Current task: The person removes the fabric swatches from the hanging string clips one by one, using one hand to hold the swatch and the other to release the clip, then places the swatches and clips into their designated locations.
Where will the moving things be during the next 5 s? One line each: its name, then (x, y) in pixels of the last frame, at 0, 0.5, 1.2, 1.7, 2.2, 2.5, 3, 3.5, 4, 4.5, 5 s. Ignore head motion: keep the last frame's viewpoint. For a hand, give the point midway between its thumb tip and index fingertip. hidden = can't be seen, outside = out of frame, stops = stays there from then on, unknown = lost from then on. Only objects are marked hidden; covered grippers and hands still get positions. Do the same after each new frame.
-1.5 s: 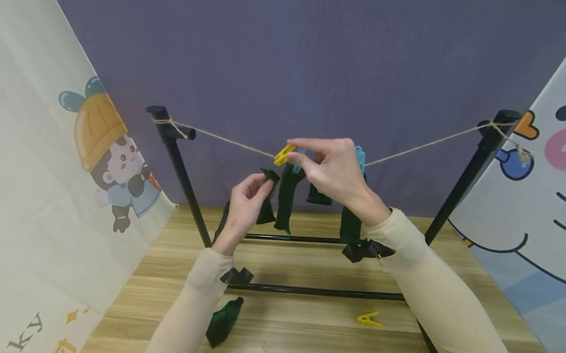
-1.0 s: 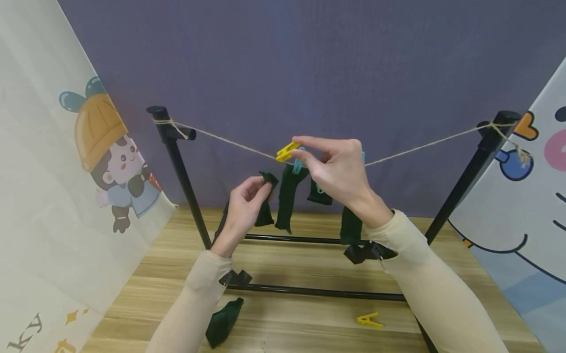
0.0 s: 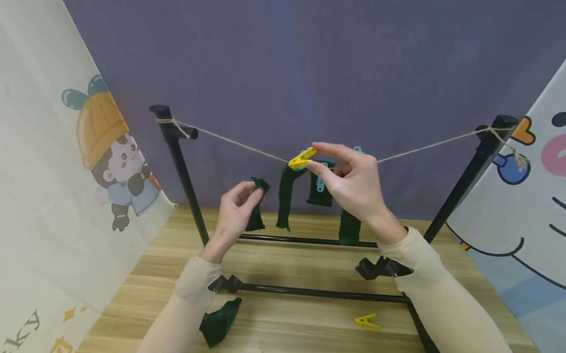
yellow clothespin: (302, 159) (306, 167) (312, 177) (315, 185) (319, 194) (321, 204) (326, 213) (335, 224) (339, 236) (339, 245) (339, 256)
dark green fabric swatch: (256, 210) (254, 214) (253, 217) (251, 222) (250, 228) (251, 233) (251, 239) (251, 244) (249, 250) (249, 262) (244, 277)
left hand: (265, 192) (262, 197) (260, 201) (260, 207) (259, 212) (260, 218) (259, 224) (258, 229) (257, 235) (259, 243) (259, 254)
right hand: (312, 156) (318, 166) (326, 174) (330, 182) (333, 192) (335, 201) (341, 210) (350, 220) (354, 233) (354, 242) (353, 251)

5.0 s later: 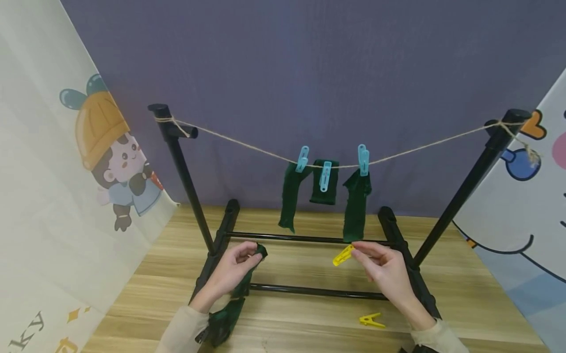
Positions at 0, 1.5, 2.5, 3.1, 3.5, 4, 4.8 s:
yellow clothespin: (343, 256) (352, 280) (343, 300) (343, 306) (350, 317) (353, 320) (353, 320)
dark green fabric swatch: (247, 277) (250, 313) (253, 317) (254, 320) (253, 320) (253, 321) (256, 323)
left hand: (261, 253) (263, 310) (270, 307) (270, 309) (270, 310) (270, 308) (277, 293)
right hand: (357, 250) (358, 276) (347, 300) (345, 307) (346, 315) (349, 312) (352, 286)

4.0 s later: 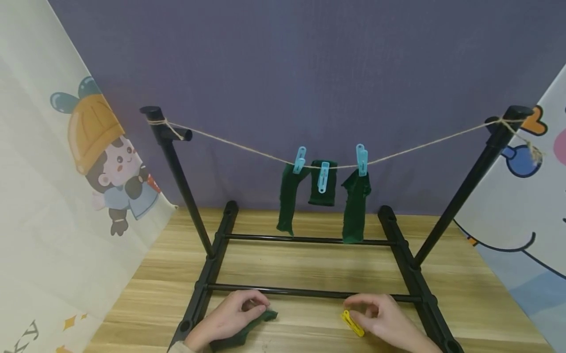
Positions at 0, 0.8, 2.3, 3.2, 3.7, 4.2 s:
left hand: (270, 311) (276, 296) (280, 263) (281, 243) (281, 236) (281, 230)
right hand: (349, 314) (352, 287) (347, 258) (342, 239) (338, 233) (335, 227)

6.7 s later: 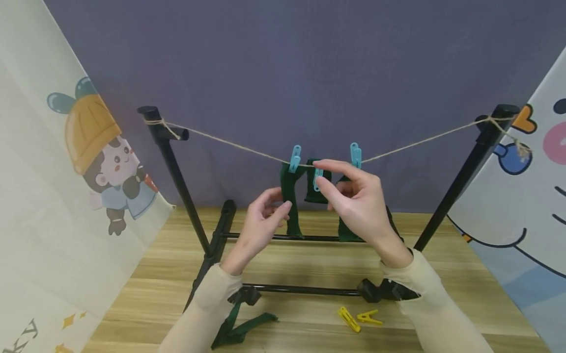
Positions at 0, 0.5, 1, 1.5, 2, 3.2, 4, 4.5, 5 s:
light blue clothespin: (294, 159) (294, 159) (294, 159) (294, 157) (293, 158) (298, 166) (307, 156) (308, 159) (308, 166)
dark green fabric swatch: (289, 198) (295, 200) (292, 199) (292, 199) (294, 200) (285, 202) (286, 205) (284, 208) (279, 210)
left hand: (292, 197) (295, 188) (295, 182) (299, 176) (299, 177) (291, 184) (290, 187) (286, 189) (284, 191)
right hand: (320, 173) (312, 160) (303, 155) (299, 146) (295, 145) (303, 158) (316, 151) (320, 154) (320, 161)

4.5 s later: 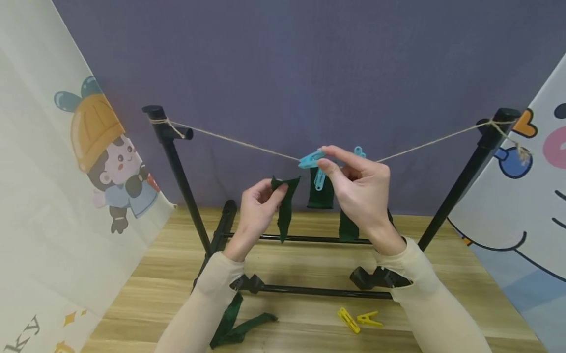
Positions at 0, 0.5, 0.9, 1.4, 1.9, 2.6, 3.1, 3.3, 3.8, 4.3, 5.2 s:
light blue clothespin: (311, 160) (311, 166) (310, 174) (312, 181) (316, 184) (318, 193) (317, 200) (318, 202) (322, 208) (324, 215) (330, 230)
dark green fabric swatch: (286, 208) (281, 211) (280, 214) (279, 216) (278, 223) (275, 226) (275, 229) (273, 229) (272, 232) (274, 243) (273, 251)
left hand: (289, 190) (286, 191) (284, 193) (283, 195) (282, 199) (279, 204) (278, 207) (277, 207) (276, 212) (282, 225) (279, 234)
right hand: (323, 155) (323, 162) (323, 169) (326, 175) (330, 180) (333, 188) (330, 194) (331, 197) (335, 205) (337, 210) (343, 226)

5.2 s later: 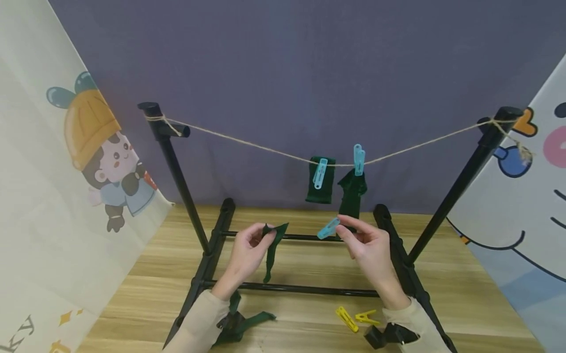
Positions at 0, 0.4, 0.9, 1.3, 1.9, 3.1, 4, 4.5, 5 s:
light blue clothespin: (329, 229) (334, 238) (337, 246) (339, 254) (335, 271) (327, 307) (328, 318) stops
dark green fabric swatch: (272, 250) (269, 250) (264, 244) (250, 258) (250, 284) (251, 306) (248, 309) stops
left hand: (278, 233) (274, 239) (263, 242) (253, 249) (254, 271) (253, 300) (254, 297) (259, 291) (266, 285)
right hand: (342, 225) (347, 235) (350, 243) (351, 249) (343, 270) (332, 307) (339, 309) (338, 302) (341, 290)

